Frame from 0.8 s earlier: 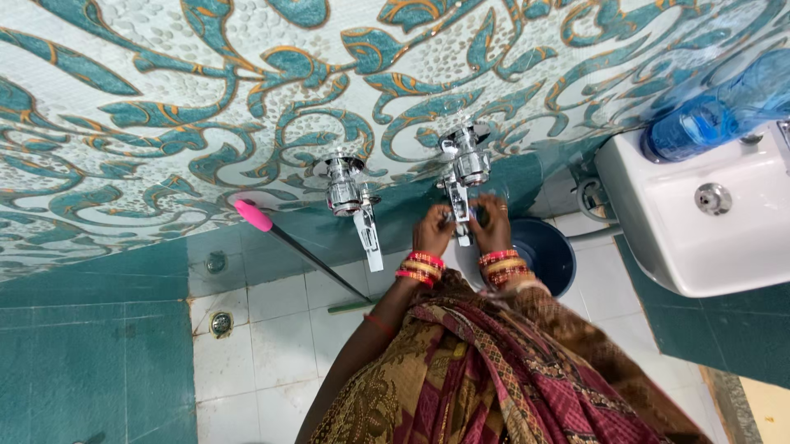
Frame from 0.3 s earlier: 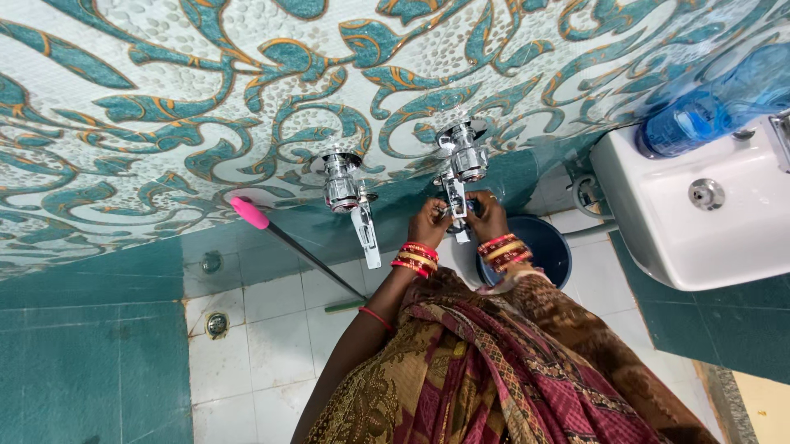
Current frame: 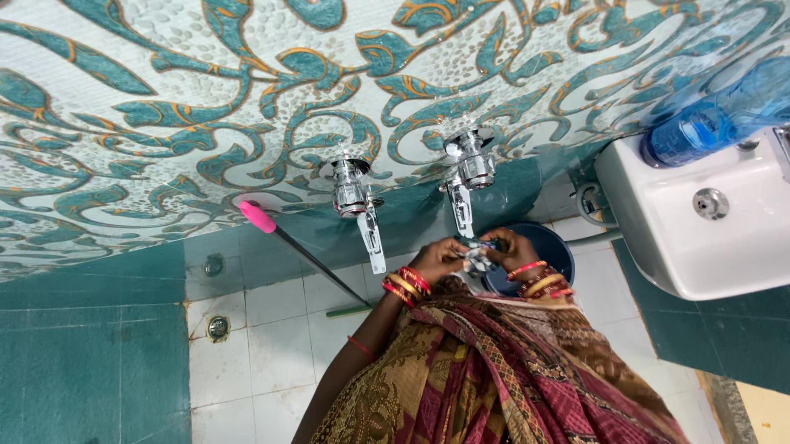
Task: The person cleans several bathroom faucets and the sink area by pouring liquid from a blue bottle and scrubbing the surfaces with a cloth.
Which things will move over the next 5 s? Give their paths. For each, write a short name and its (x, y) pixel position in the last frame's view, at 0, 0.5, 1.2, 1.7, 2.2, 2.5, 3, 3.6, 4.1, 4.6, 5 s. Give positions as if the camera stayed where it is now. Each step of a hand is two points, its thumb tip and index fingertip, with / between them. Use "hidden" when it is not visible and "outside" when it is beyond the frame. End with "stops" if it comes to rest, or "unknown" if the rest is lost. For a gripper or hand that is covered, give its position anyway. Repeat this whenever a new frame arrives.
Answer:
small grey-white cloth: (476, 257) (478, 152) (503, 140) (445, 149) (484, 186) (492, 180) (474, 185) (442, 218) (320, 209) (367, 181) (341, 197)
left hand: (466, 264)/(462, 253) (463, 188)/(457, 158) (441, 211)/(442, 192) (440, 222)/(440, 205) (440, 225)/(442, 208) (433, 223)/(436, 207) (429, 226)/(432, 210) (414, 230)/(415, 217) (342, 248)/(325, 237) (362, 236)/(349, 221) (349, 240)/(335, 226)
right hand: (483, 252)/(483, 239) (494, 157)/(494, 137) (483, 145)/(500, 127) (450, 163)/(434, 157) (495, 165)/(480, 167) (501, 162)/(480, 154) (469, 206)/(466, 195) (442, 226)/(451, 207) (339, 234)/(315, 219) (364, 188)/(368, 171) (347, 207)/(334, 191)

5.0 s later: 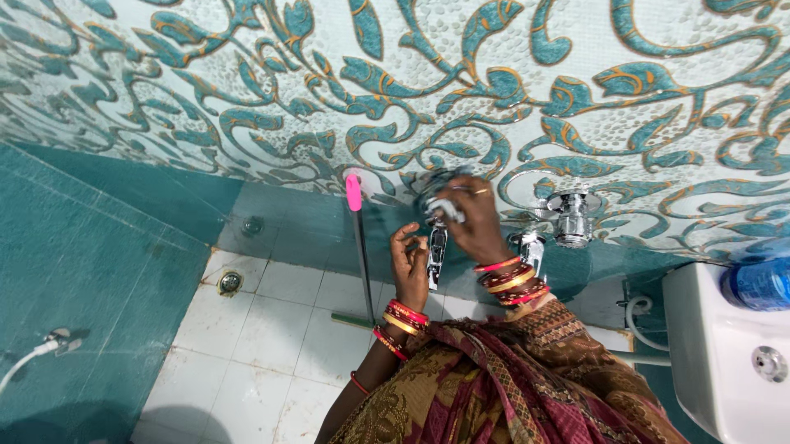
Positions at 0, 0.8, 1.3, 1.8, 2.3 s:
small grey-white cloth: (442, 203) (462, 214) (441, 249) (438, 286) (441, 295)
left hand: (422, 244)/(415, 227) (417, 239)/(414, 224) (440, 255)/(437, 234) (428, 289)/(431, 272) (429, 293)/(427, 280)
right hand: (441, 214)/(440, 196) (464, 232)/(464, 212) (447, 255)/(439, 239) (445, 290)/(436, 278) (446, 299)/(436, 283)

